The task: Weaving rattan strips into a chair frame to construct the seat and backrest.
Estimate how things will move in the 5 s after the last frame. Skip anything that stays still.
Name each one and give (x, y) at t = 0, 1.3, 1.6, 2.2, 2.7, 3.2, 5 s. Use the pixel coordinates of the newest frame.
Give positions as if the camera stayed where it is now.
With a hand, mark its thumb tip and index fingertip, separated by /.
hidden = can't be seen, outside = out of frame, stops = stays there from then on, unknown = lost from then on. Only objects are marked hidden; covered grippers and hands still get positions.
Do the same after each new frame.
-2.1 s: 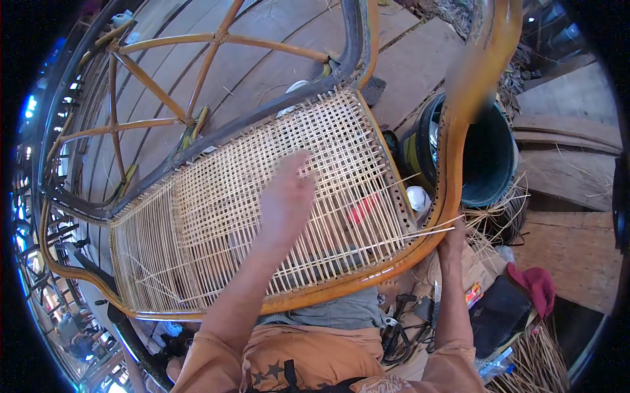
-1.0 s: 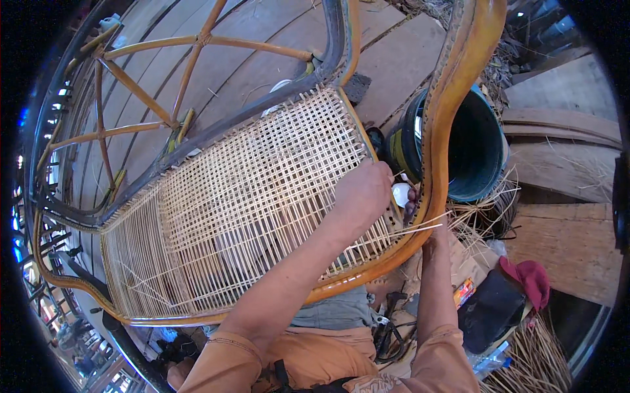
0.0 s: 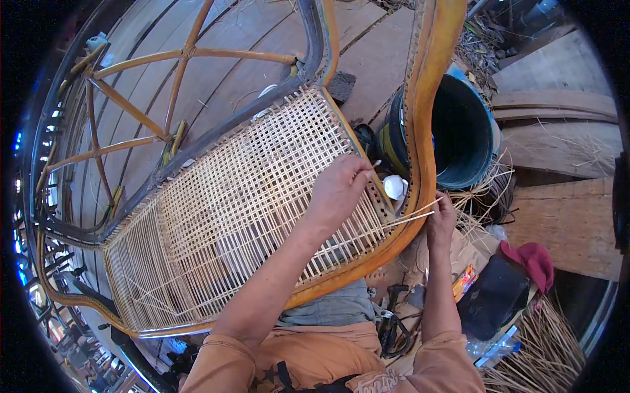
long thin rattan strip: (232, 249) (237, 252) (227, 252) (230, 252) (227, 252) (226, 255) (240, 263)
left hand: (370, 174)/(367, 168) (352, 181)/(353, 176) (361, 177)/(360, 171) (176, 276)/(167, 266) (179, 278)/(176, 281) (184, 265)/(183, 273) (165, 270)/(163, 272)
right hand: (430, 196)/(426, 192) (419, 199)/(415, 192) (463, 219)/(464, 210) (378, 165)/(379, 156) (382, 171)/(382, 155) (385, 156)/(393, 149) (416, 214)/(422, 210)

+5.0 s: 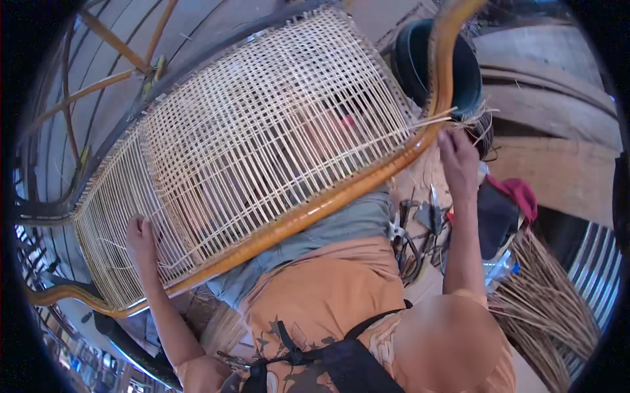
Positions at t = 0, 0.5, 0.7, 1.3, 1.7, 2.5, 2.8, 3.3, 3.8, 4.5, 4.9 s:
small knife with dark handle: (434, 207) (444, 221) (456, 187) (371, 80) (380, 70) (377, 66) (371, 69) (392, 49) (393, 62) (416, 45) (413, 93)
long thin rattan strip: (234, 196) (221, 169) stops
left hand: (147, 216)/(144, 219) (323, 149)/(312, 123) (337, 116)/(326, 85) (335, 109)/(332, 82) (332, 109)/(332, 82) (335, 110)/(331, 85) (377, 177)/(371, 146) (375, 187)/(370, 148) (373, 187)/(371, 148) (237, 188)/(223, 167) (202, 193)/(191, 181)
right hand: (438, 127)/(440, 127) (439, 228)/(446, 220) (458, 200)/(455, 189) (393, 85)/(394, 85) (408, 76)/(404, 73) (401, 79)/(398, 76) (393, 79)/(389, 75) (411, 57)/(416, 56) (407, 70)/(418, 71) (437, 71)/(437, 53) (424, 118)/(427, 94)

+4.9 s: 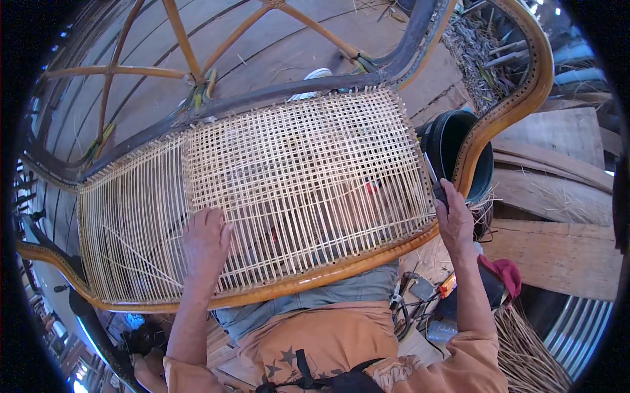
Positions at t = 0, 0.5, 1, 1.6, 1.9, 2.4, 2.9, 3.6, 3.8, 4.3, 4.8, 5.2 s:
small knife with dark handle: (436, 184) (392, 225) (367, 171) (350, 193) (372, 162) (348, 207) (347, 201) (359, 195) (370, 200) (369, 197) (330, 212) (324, 205)
long thin rattan strip: (266, 214) (256, 216) (256, 218) (258, 220) (254, 219) (246, 226) stops
left hand: (229, 229)/(220, 214) (218, 234)/(207, 210) (193, 236)/(182, 238) (192, 233)/(181, 239) (190, 224)/(184, 226) (308, 194)/(317, 186) (310, 189)/(319, 185) (324, 190)/(332, 183) (329, 186)/(339, 179) (338, 190)/(341, 185) (297, 217)/(299, 207) (290, 206)/(290, 200)
right hand: (438, 204)/(445, 183) (407, 226)/(406, 218) (383, 185)/(383, 181) (355, 192)/(357, 188) (385, 170)/(379, 167) (356, 219)/(360, 209) (355, 214)/(358, 199) (366, 207)/(369, 194) (373, 212)/(376, 198) (374, 210)/(377, 198) (342, 228)/(338, 208) (333, 218)/(331, 204)

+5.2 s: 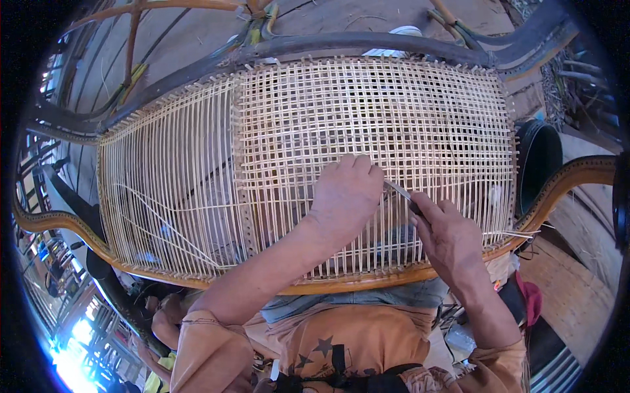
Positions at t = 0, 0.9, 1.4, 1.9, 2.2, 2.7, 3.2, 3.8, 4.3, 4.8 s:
small knife with dark handle: (409, 198) (421, 205) (424, 211) (390, 204) (394, 200) (406, 206) (483, 230) (477, 208) (434, 226) (392, 219)
long thin rattan strip: (300, 199) (300, 199) (300, 199) (300, 199) (300, 199) (300, 199) (318, 194) (313, 196) (313, 193) (309, 192)
left hand: (366, 187)/(369, 180) (398, 205)/(392, 189) (396, 225)/(385, 193) (349, 217)/(343, 188) (352, 219)/(339, 187) (355, 239)/(337, 202) (237, 212)/(224, 200) (238, 205)/(227, 204) (240, 195)/(233, 200) (243, 194)/(240, 196)
right hand: (418, 218)/(418, 199) (428, 227)/(429, 203) (425, 240)/(428, 208) (398, 225)/(399, 200) (403, 219)/(401, 195) (417, 227)/(417, 200) (490, 240)/(496, 229) (487, 209)/(497, 208) (454, 218)/(462, 216) (406, 215)/(416, 208)

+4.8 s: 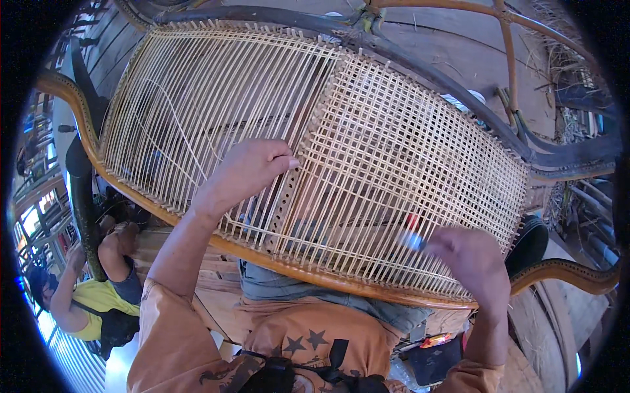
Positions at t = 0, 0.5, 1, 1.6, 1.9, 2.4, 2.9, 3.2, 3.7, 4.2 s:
small knife with dark handle: (421, 245) (410, 213) (394, 202) (358, 194) (457, 227) (438, 260) (462, 269) (472, 251) (475, 266) (477, 242)
long thin rattan strip: (346, 190) (345, 186) (341, 181) (336, 180) (350, 187) (351, 189) (351, 192) (358, 193) (348, 187) (350, 190)
right hand: (436, 246)/(442, 244) (418, 223)/(427, 221) (399, 216)/(409, 214) (376, 219)/(381, 200) (462, 258)/(467, 238) (461, 252)/(466, 257) (481, 265)/(482, 265) (483, 266)/(486, 265) (497, 262)/(500, 255) (485, 259)/(489, 255)

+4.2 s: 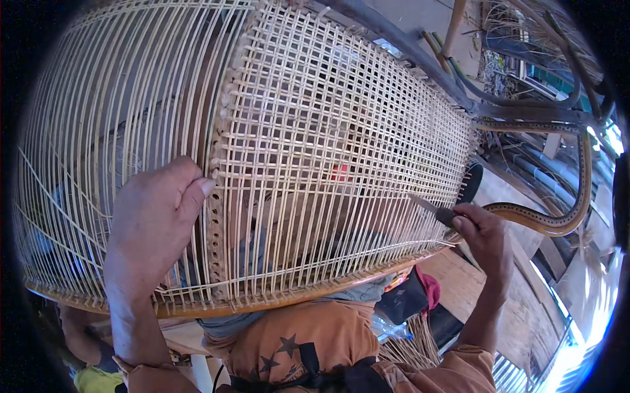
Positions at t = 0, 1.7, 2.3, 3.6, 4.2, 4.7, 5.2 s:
small knife with dark handle: (438, 211) (351, 211) (323, 234) (286, 195) (282, 205) (272, 204) (279, 166)
left hand: (204, 182)/(189, 191) (215, 182)/(196, 188) (236, 213)/(232, 185) (250, 179)/(201, 135) (250, 170)/(206, 130) (242, 170)/(204, 131) (242, 178)/(229, 139)
right hand: (451, 229)/(452, 222) (382, 229)/(387, 217) (333, 264)/(325, 237) (296, 216)/(283, 190) (286, 223)/(273, 199) (273, 226)/(260, 199) (284, 186)/(274, 159)

